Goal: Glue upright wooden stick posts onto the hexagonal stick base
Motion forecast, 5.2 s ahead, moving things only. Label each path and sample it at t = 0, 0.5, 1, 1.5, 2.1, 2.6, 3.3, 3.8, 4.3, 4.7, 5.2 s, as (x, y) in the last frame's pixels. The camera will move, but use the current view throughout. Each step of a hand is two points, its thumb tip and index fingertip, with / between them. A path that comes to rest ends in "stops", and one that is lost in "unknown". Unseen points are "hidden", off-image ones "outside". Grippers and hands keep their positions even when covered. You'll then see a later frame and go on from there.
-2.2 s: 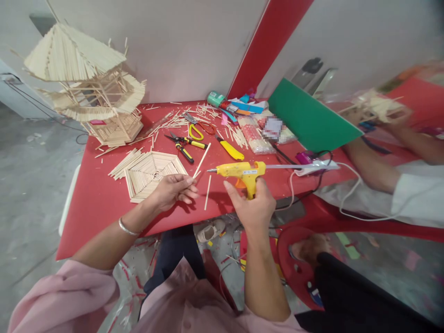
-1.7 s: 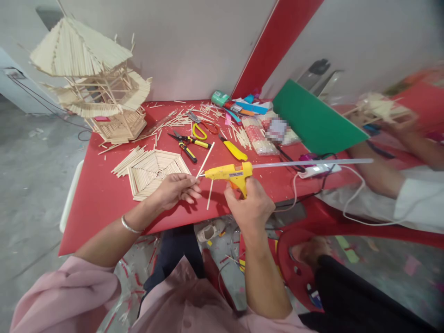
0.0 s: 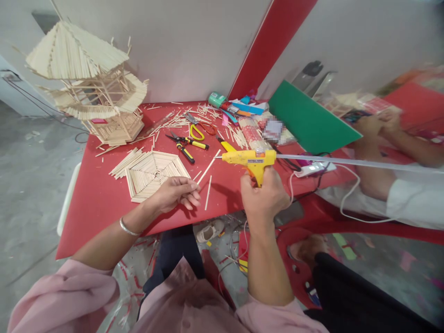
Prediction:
yellow hot glue gun: (255, 162) (261, 157) (258, 158) (253, 163) (247, 170) (238, 179) (241, 175) stops
thin wooden stick: (209, 167) (209, 169) (209, 168) (207, 167) (206, 166) (204, 164) (201, 160) stops
thin wooden stick: (208, 193) (208, 193) (208, 193) (208, 193) (208, 193) (208, 193) (208, 193) (210, 189) (210, 163) (206, 163) (206, 163)
right hand: (249, 174)/(256, 169) (254, 170)/(262, 164) (250, 172)/(256, 168) (247, 174)/(253, 170) (245, 181)/(248, 178) (241, 188)/(243, 185) (236, 182)/(247, 182) (216, 199)/(215, 200) (206, 170)/(206, 173) (203, 169)/(202, 171) (201, 169)/(201, 172)

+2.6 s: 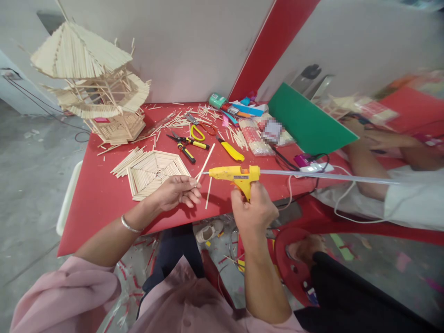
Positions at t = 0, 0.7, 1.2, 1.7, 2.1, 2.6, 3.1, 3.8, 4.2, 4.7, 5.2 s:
thin wooden stick: (205, 163) (203, 160) (201, 158) (202, 160) (201, 159) (201, 160) (204, 161) (204, 162) (190, 150) (192, 152) (197, 156)
thin wooden stick: (209, 192) (209, 192) (211, 188) (212, 162) (208, 162) (208, 162) (207, 161) (207, 162) (193, 149) (193, 152) (198, 157)
thin wooden stick: (197, 175) (197, 175) (197, 175) (197, 175) (197, 175) (197, 175) (197, 175) (197, 175) (197, 175) (199, 198) (205, 166)
left hand: (198, 184)/(198, 188) (198, 181)/(196, 185) (197, 178)/(195, 183) (199, 180)/(197, 184) (198, 180)/(197, 184) (199, 181)/(199, 184) (199, 182)/(200, 185) (201, 184)/(200, 187) (193, 172)/(191, 176) (194, 172)/(190, 175) (197, 175)/(192, 178)
right hand: (242, 187)/(243, 184) (236, 182)/(247, 182) (217, 198)/(215, 199) (208, 169)/(207, 172) (204, 168)/(203, 170) (203, 168)/(202, 171) (203, 170)/(202, 172) (203, 171)/(201, 172) (207, 174)/(203, 172) (203, 189)/(202, 188) (208, 162)/(210, 165)

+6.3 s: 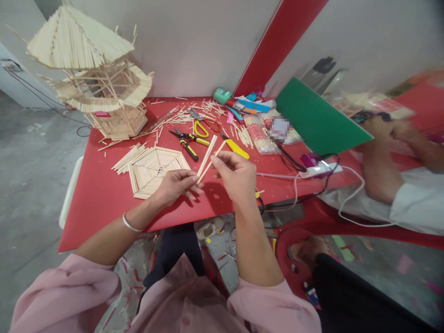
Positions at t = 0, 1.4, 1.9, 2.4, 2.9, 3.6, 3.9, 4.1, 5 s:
thin wooden stick: (205, 156) (211, 165) (212, 164) (209, 165) (210, 166) (209, 169) (213, 178) (210, 182) (211, 183)
thin wooden stick: (207, 156) (213, 165) (212, 165) (210, 166) (212, 166) (210, 170) (214, 178) (210, 182) (211, 183)
thin wooden stick: (212, 163) (213, 166) (214, 165) (212, 166) (213, 167) (211, 170) (215, 179) (212, 182) (213, 184)
left hand: (203, 178)/(198, 179) (205, 184)/(202, 188) (207, 188)/(203, 189) (210, 191)/(203, 191) (208, 186)/(203, 193) (208, 196)/(204, 195) (206, 196)/(205, 185) (204, 194)/(208, 185) (205, 193)/(206, 196)
right hand: (213, 156)/(213, 156) (211, 159)/(210, 153) (210, 160)/(210, 154) (208, 162)/(209, 157) (208, 162)/(208, 158) (206, 166)/(206, 157) (208, 180)/(207, 172) (205, 185)/(204, 178) (216, 186)/(215, 173)

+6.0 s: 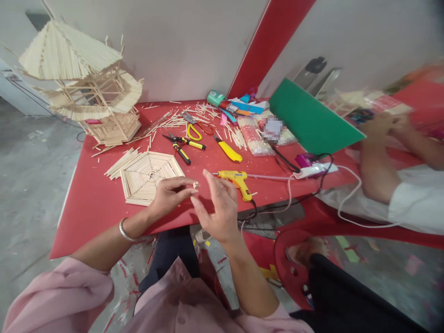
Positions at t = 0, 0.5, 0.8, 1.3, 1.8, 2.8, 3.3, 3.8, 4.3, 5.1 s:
left hand: (197, 190)/(197, 186) (200, 190)/(198, 188) (200, 192)/(196, 190) (200, 189)/(194, 185) (200, 188)/(195, 186) (198, 187)/(198, 180) (196, 184)/(197, 180) (198, 187)/(199, 179) (199, 188)/(202, 183) (197, 188)/(205, 182)
right hand: (197, 197)/(205, 172) (209, 196)/(193, 181) (212, 197)/(193, 182) (193, 200)/(196, 196) (193, 198)/(194, 200) stops

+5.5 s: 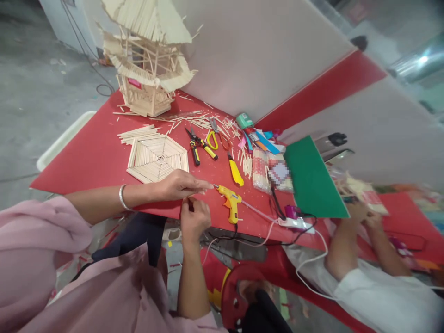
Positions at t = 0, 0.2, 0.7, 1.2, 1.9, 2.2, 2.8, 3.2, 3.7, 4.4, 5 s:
left hand: (203, 193)/(211, 189) (202, 196)/(212, 193) (199, 194)/(213, 195) (200, 194)/(214, 188) (204, 195)/(204, 187) (204, 195)/(201, 190) (203, 192)/(202, 188) (201, 193)/(200, 190) stops

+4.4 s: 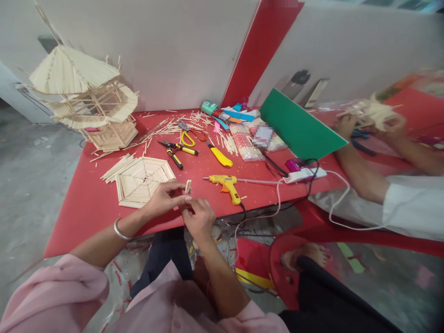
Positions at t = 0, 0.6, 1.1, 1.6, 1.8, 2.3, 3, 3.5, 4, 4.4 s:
thin wooden stick: (189, 190) (187, 189) (182, 190) (182, 194) stops
left hand: (192, 198)/(189, 194) (190, 194)/(185, 193) (183, 186)/(183, 183) (184, 193)/(186, 189) (184, 195)/(187, 191) stops

